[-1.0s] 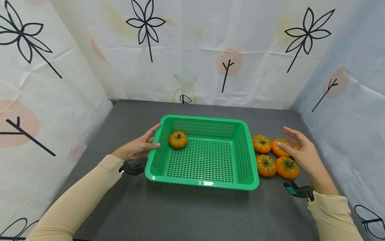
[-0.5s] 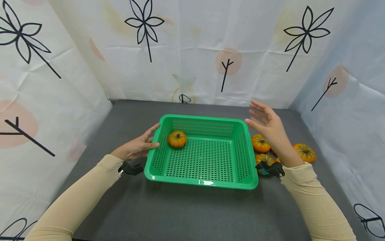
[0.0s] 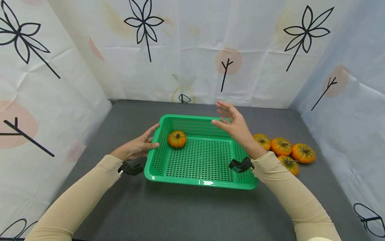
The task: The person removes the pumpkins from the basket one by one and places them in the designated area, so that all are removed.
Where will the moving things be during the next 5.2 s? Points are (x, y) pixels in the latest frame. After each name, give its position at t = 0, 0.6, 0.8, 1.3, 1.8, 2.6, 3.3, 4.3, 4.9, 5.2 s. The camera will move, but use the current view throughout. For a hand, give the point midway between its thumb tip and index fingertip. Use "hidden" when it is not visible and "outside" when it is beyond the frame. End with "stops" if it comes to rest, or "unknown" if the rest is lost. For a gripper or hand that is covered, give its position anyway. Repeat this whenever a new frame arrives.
small orange pumpkin: (177, 139) (177, 139) (177, 139) (177, 139) (177, 140) (177, 141) (181, 133) (212, 125) (246, 122) (266, 123)
right hand: (214, 112) (186, 127) (182, 132) (178, 134) (175, 138) (174, 141) (177, 132) (208, 124) (243, 119) (264, 119)

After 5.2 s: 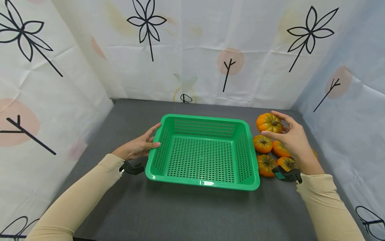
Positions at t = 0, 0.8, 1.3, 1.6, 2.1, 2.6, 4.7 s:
small orange pumpkin: (269, 124) (295, 141) (305, 155) (310, 159) (313, 161) (317, 163) hidden
right hand: (267, 120) (294, 136) (304, 148) (307, 155) (313, 154) (317, 156) unknown

